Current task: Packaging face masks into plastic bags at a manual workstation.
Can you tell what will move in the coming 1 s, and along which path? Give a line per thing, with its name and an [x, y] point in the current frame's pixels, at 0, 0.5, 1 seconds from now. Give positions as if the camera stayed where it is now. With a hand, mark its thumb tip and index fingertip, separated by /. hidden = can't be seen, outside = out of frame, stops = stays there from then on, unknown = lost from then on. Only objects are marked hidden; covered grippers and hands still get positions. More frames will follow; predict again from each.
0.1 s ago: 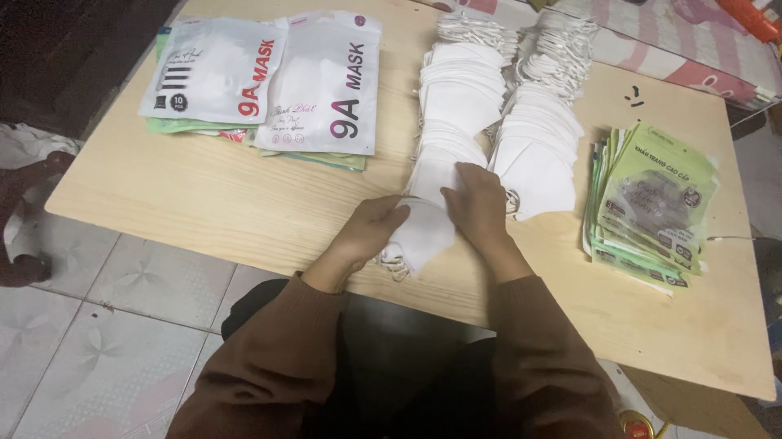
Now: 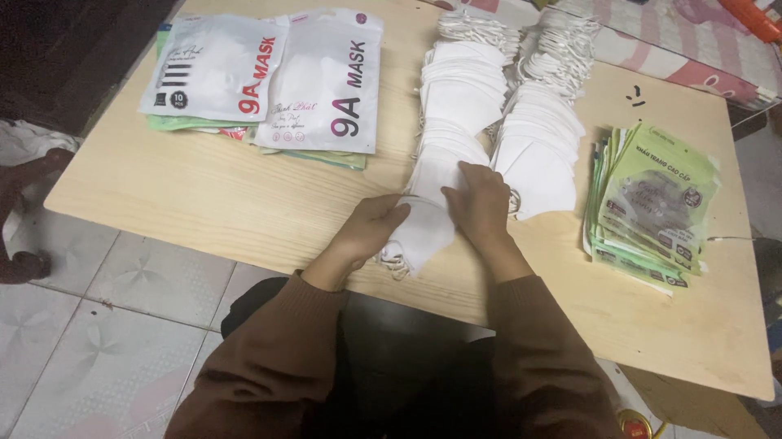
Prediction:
single white folded face mask: [441, 178] [462, 180] [431, 225]
left hand: [411, 202]/[419, 201] [401, 198]/[411, 198] [398, 190]/[410, 189]
right hand: [450, 190]/[461, 164] [499, 167]/[498, 166] [451, 205]/[446, 200]

